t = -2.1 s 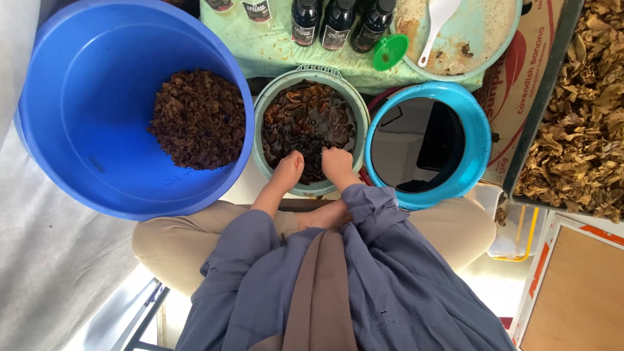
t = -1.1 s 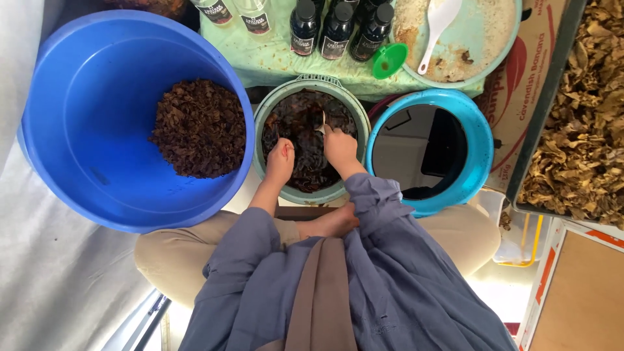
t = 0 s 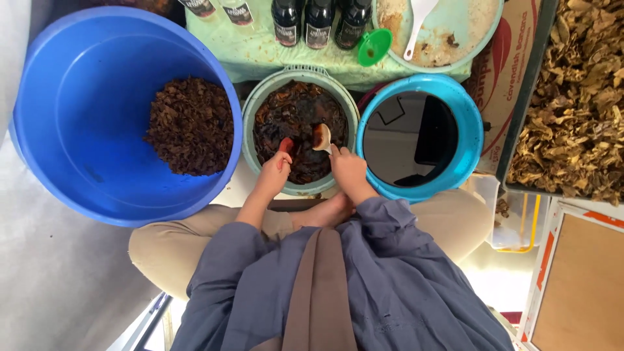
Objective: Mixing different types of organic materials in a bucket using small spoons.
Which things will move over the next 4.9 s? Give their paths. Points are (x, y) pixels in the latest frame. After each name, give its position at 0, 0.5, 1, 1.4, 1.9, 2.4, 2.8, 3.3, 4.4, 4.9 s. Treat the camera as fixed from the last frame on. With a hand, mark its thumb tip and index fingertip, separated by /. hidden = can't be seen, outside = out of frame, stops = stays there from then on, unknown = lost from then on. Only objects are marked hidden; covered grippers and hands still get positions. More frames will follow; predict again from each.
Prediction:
white plastic ladle spoon: (324, 141) (328, 145) (324, 139) (320, 157) (319, 144) (319, 129) (313, 127) (319, 117) (317, 132) (322, 135)
small red measuring spoon: (285, 148) (282, 148) (279, 149) (283, 159) (282, 152) (282, 143) (282, 133) (278, 135) (284, 140) (288, 140)
left hand: (283, 163)/(290, 163) (290, 159)/(292, 160) (288, 166)/(291, 169) (292, 175)/(293, 178) (285, 164)/(288, 166) (286, 157)/(289, 158) (285, 146)/(290, 146) (279, 145)/(285, 142) (280, 150)/(288, 149) (279, 147)/(287, 148)
right hand: (331, 155)/(333, 145) (330, 153)/(329, 142) (340, 160)/(332, 151) (329, 170)/(329, 161) (325, 158)/(325, 151) (333, 149)/(327, 138) (324, 144)/(322, 130) (327, 139)/(320, 123) (338, 151)/(333, 142) (346, 155)/(340, 146)

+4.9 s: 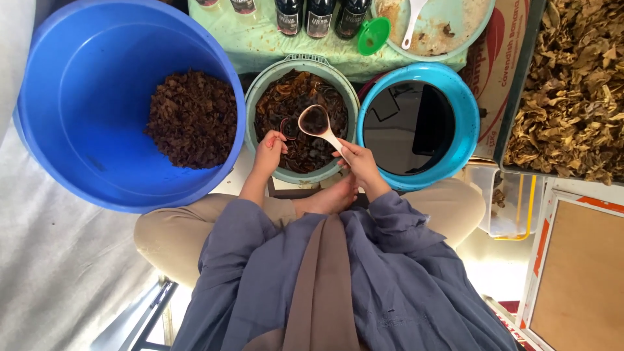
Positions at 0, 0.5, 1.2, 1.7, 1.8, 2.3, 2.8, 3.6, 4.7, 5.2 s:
white plastic ladle spoon: (320, 128) (376, 129) (409, 116) (318, 126) (319, 126) (324, 133) (320, 127) (387, 126) (314, 122) (319, 127)
left hand: (277, 141)/(285, 141) (277, 142)/(285, 142) (277, 144)/(285, 144) (285, 149)/(289, 152) (286, 149)/(289, 152) (286, 150)/(289, 154) (278, 146)/(286, 148) (279, 146)/(285, 149) (282, 144)/(287, 144) (289, 140)/(295, 140)
right hand: (344, 148)/(338, 139) (394, 155)/(392, 145) (407, 152)/(411, 134) (334, 140)/(332, 133) (333, 141)/(331, 134) (335, 140)/(332, 135) (342, 145)/(336, 138) (400, 151)/(398, 142) (325, 138)/(324, 135) (325, 135)/(323, 133)

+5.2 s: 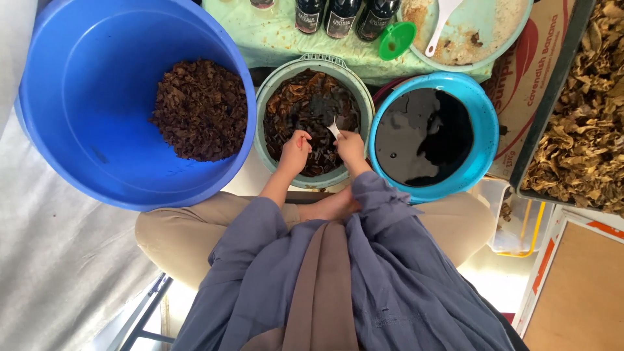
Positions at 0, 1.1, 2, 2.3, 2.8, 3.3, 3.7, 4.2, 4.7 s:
white plastic ladle spoon: (333, 128) (368, 133) (395, 127) (326, 131) (331, 136) (327, 125) (326, 129) (329, 135) (342, 134)
left hand: (303, 140)/(309, 140) (296, 147)/(303, 147) (296, 149)/(301, 152) (298, 148)/(302, 150) (305, 145)/(307, 149) (294, 144)/(298, 151) (293, 143)/(298, 149) (296, 144)/(298, 149) (302, 148)/(307, 149)
right hand: (338, 136)/(337, 134) (385, 159)/(383, 154) (400, 157)/(403, 152) (342, 145)/(343, 145) (337, 140)/(341, 146) (342, 144)/(342, 136) (340, 142)/(339, 138) (347, 152)/(343, 148) (361, 155)/(355, 153)

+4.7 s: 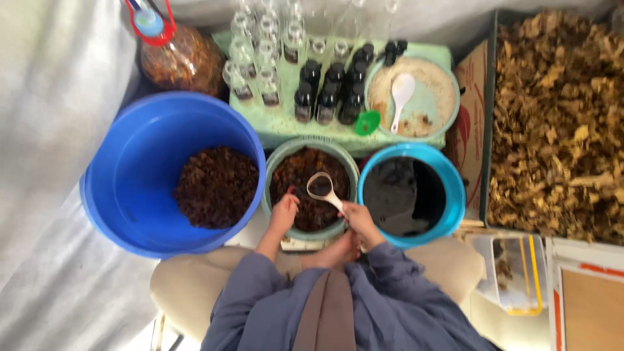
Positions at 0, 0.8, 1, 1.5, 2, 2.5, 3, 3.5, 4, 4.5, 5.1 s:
white plastic ladle spoon: (326, 191) (375, 191) (387, 194) (385, 182) (319, 184) (325, 182) (324, 190) (325, 189) (327, 191) (325, 189) (374, 180)
left hand: (292, 201)/(297, 203) (288, 211)/(295, 210) (289, 210)/(295, 208) (285, 204)/(290, 202) (292, 203)/(294, 204) (290, 201)/(293, 202) (288, 202)/(292, 204) (285, 203)/(291, 203) (286, 206)/(291, 202) (282, 207)/(284, 207) (353, 256)/(366, 253)
right hand: (343, 208)/(339, 207) (388, 213)/(385, 208) (395, 212)/(394, 208) (389, 214)/(392, 196) (330, 196)/(329, 188) (333, 195)/(331, 187) (330, 192)/(329, 191) (345, 205)/(341, 199) (346, 207)/(341, 201) (345, 206)/(340, 200) (390, 203)/(387, 195)

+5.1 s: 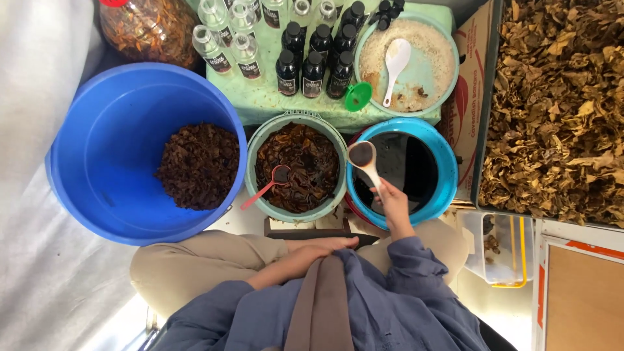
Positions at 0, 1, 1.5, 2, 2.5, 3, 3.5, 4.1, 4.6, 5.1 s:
white plastic ladle spoon: (366, 162) (396, 165) (395, 164) (389, 156) (308, 162) (311, 166) (314, 172) (315, 167) (315, 169) (368, 167)
left hand: (339, 244)/(354, 240) (355, 214)/(353, 218) (338, 239)/(346, 232) (294, 215)/(301, 210) (266, 204)/(256, 210) (253, 182)/(253, 177) (272, 183)/(275, 176) (260, 180)/(268, 175) stops
right hand: (382, 186)/(380, 178) (404, 188)/(405, 181) (402, 186)/(403, 178) (401, 178)/(400, 171) (321, 175)/(318, 169) (322, 182)/(316, 171) (319, 181)/(319, 174) (335, 182)/(330, 176) (337, 186)/(332, 180) (382, 187)/(379, 180)

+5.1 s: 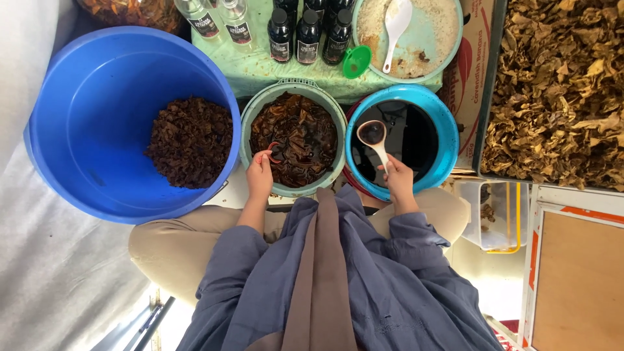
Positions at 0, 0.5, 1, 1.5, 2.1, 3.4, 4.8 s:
white plastic ladle spoon: (375, 140) (392, 125) (311, 142) (316, 142) (317, 140) (377, 140) (305, 121)
small red measuring spoon: (272, 152) (270, 154) (274, 152) (274, 149) (276, 147) (275, 151) (264, 128)
left hand: (263, 157)/(272, 154) (262, 156)/(269, 154) (266, 158)/(273, 153) (266, 156)/(271, 148) (263, 153)/(270, 149) (266, 158)/(271, 155) (274, 139)/(277, 138)
right hand: (390, 162)/(386, 154) (391, 164)/(394, 142) (323, 153)/(323, 149) (324, 151)/(324, 148) (333, 152)/(329, 148) (392, 164)/(391, 157) (312, 129)/(312, 132)

